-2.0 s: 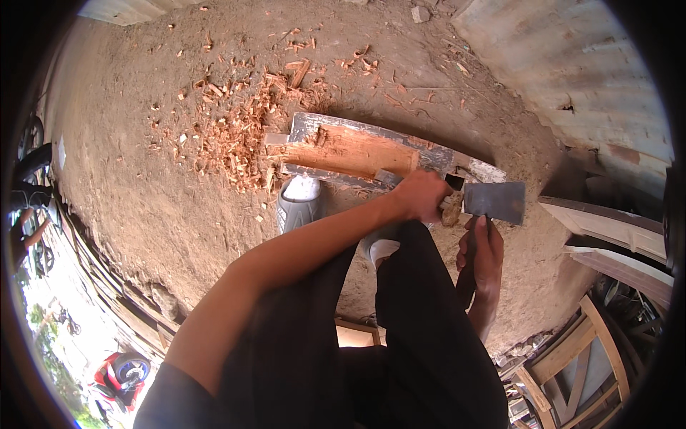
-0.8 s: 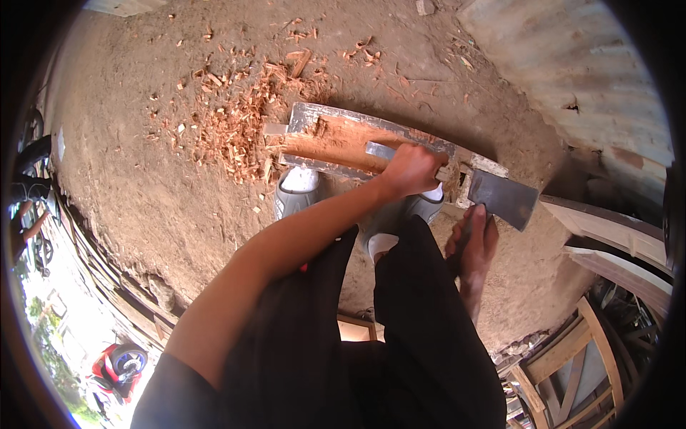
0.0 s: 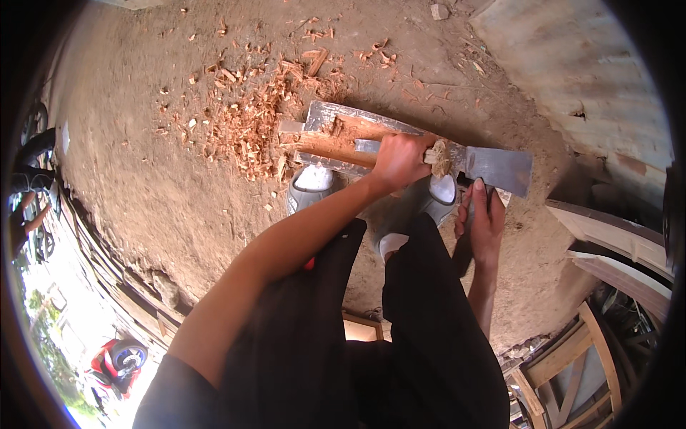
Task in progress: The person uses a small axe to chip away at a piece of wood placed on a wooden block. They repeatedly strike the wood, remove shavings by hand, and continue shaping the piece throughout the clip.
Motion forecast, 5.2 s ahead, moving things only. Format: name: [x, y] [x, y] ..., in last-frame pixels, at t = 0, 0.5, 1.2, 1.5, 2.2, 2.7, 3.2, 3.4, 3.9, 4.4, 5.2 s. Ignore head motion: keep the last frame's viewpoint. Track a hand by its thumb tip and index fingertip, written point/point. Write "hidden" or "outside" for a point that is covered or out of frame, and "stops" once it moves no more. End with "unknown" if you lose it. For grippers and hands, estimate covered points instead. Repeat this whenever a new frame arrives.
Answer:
small axe with dark handle: [485, 184] [473, 172] [491, 166] [487, 163] [481, 163] [482, 177] [463, 182] [482, 189] [473, 196] [478, 188] [480, 179]
chisel with frayed wooden handle: [400, 152] [398, 147] [397, 144] [393, 142] [386, 145] [402, 152] [384, 154] [404, 161] [400, 156] [396, 154] [395, 148]
left hand: [424, 163]/[429, 147] [424, 156]/[428, 140] [426, 154]/[426, 140] [429, 150]/[425, 137] [420, 158]/[420, 141] [422, 166]/[430, 152] [417, 169]/[420, 156] [429, 175]/[437, 161] [430, 171]/[429, 160] [424, 165]/[429, 153] [422, 156]/[429, 139]
right hand: [472, 182]/[463, 200] [474, 173]/[464, 191] [484, 164]/[471, 182] [481, 161]/[472, 179] [483, 158]/[469, 175] [476, 176]/[464, 192] [459, 185]/[451, 201] [481, 192]/[470, 206] [475, 195]/[463, 208] [470, 188]/[459, 202] [470, 180]/[461, 199]

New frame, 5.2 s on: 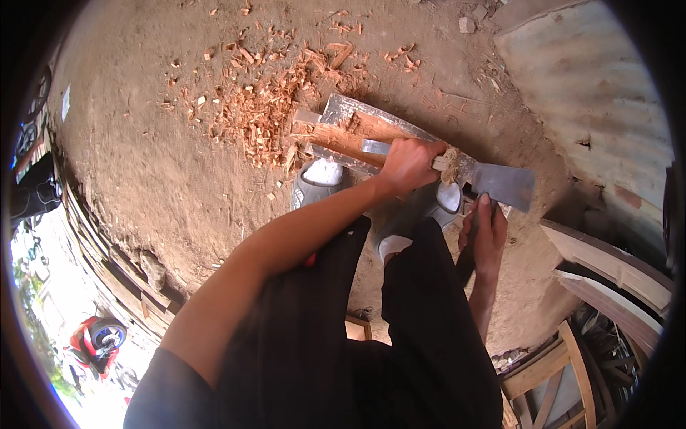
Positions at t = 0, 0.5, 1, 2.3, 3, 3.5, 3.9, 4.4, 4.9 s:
small axe with dark handle: [489, 197] [475, 197] [469, 201] [487, 209] [466, 204] [471, 204] [466, 202] stops
chisel with frayed wooden handle: [408, 156] [405, 156] [402, 154] [407, 163] [401, 160] stops
left hand: [434, 167]/[442, 152] [437, 167]/[440, 150] [432, 169]/[435, 153] [437, 178]/[434, 164] [432, 172]/[432, 159] [430, 175]/[432, 160] [432, 176]/[435, 161] [426, 173]/[431, 160] [424, 170]/[426, 159]
right hand: [479, 196]/[468, 213] [475, 197]/[465, 212] [470, 198]/[461, 213] [477, 208]/[468, 221] [460, 206]/[455, 216] [465, 202]/[456, 216] [461, 203]/[454, 217] [465, 199]/[457, 215] [463, 196]/[453, 210]

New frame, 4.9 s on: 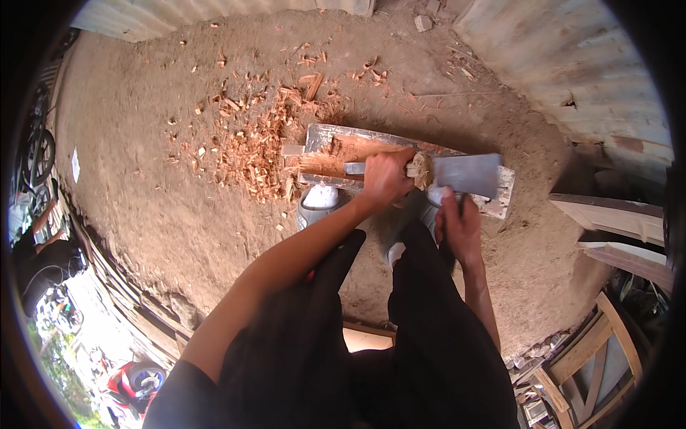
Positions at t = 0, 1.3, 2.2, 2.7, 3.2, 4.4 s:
left hand: [411, 173]/[411, 162] [411, 173]/[410, 157] [409, 179]/[413, 160] [410, 183]/[413, 164] [405, 184]/[411, 165] [401, 192]/[412, 168]

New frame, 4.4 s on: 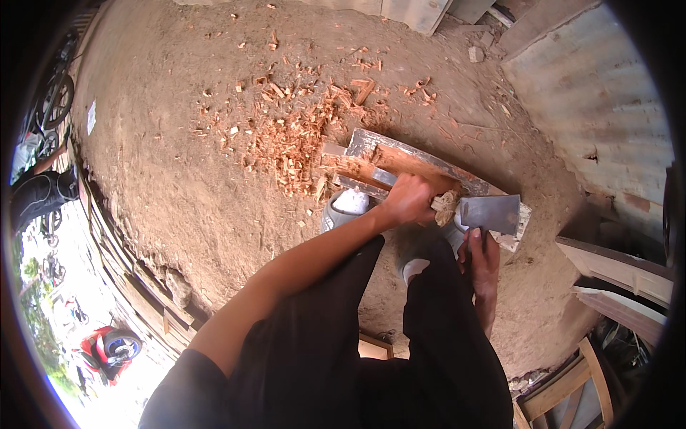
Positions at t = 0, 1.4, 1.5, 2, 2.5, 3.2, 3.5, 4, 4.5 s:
small axe with dark handle: [479, 226] [488, 220] [474, 216] [488, 215] [484, 214] [482, 224] [481, 223] [464, 221] [465, 228]
chisel with frayed wooden handle: [411, 191] [413, 182] [411, 182] [412, 182] [411, 181] [395, 183] [407, 192] [396, 184] [398, 184]
left hand: [429, 211]/[443, 190] [434, 194]/[442, 176] [435, 193]/[442, 176] [433, 194]/[438, 176] [436, 193]/[436, 178] [421, 199]/[434, 176] [430, 205]/[445, 182] [434, 197]/[438, 172] [428, 196]/[442, 172]
right hand: [477, 227]/[466, 238] [475, 216]/[469, 232] [469, 216]/[465, 233] [475, 213]/[468, 230] [474, 212]/[468, 229] [474, 223]/[466, 236] [477, 223]/[467, 235] [459, 220]/[459, 230] [460, 223]/[459, 225]

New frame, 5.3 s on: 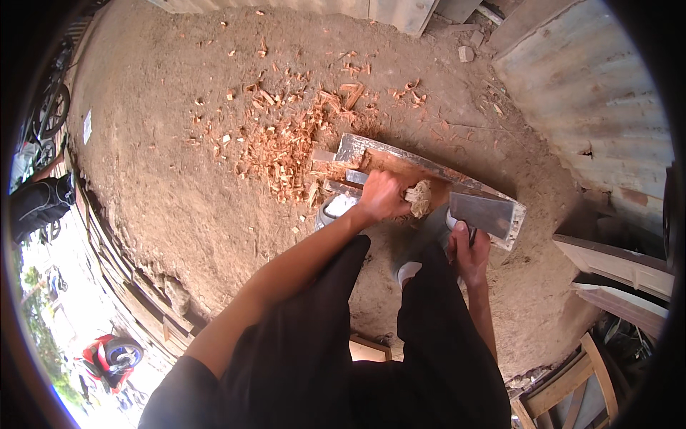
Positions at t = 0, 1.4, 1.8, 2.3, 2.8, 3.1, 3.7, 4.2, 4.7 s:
small axe with dark handle: [467, 224] [451, 229] [453, 220] [474, 219] [443, 212] [477, 222] [462, 231] stops
chisel with frayed wooden handle: [385, 188] [378, 195] [379, 185] [381, 185] [378, 187] [380, 186] [384, 207] [390, 192] [296, 168]
left hand: [420, 201]/[414, 185] [415, 207]/[410, 190] [415, 194]/[411, 178] [415, 194]/[412, 177] [406, 196]/[415, 176] [404, 196]/[415, 176] [400, 229]/[415, 219] [409, 189]/[411, 190] [299, 155]/[301, 155]
right hand: [450, 227]/[449, 224] [446, 226]/[447, 227] [442, 221]/[443, 225] [454, 217]/[451, 233] [445, 214]/[443, 216] [451, 216]/[448, 216] [451, 233]/[450, 237] [453, 231]/[451, 241] [451, 230]/[452, 246]

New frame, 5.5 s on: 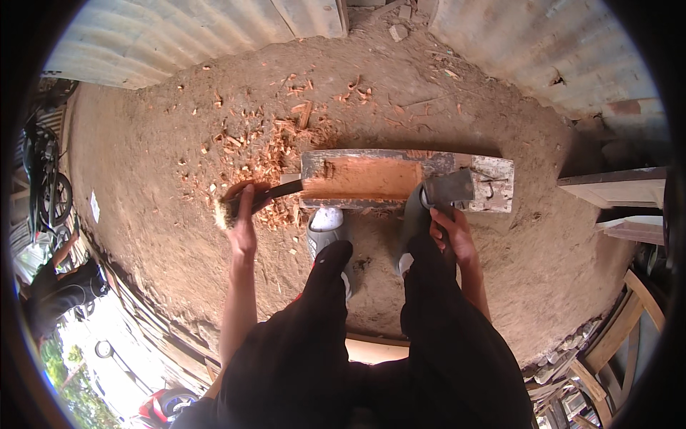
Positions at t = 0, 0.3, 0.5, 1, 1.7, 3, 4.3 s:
chisel with frayed wooden handle: [258, 197] [281, 198] [243, 204] [344, 185] [343, 194] [342, 194] [399, 211]
left hand: [253, 188]/[255, 181] [274, 188]/[276, 182] [251, 187]/[250, 181] [339, 171]/[342, 167] [338, 181]/[340, 177] [336, 180]/[341, 176] [406, 235]/[418, 225]

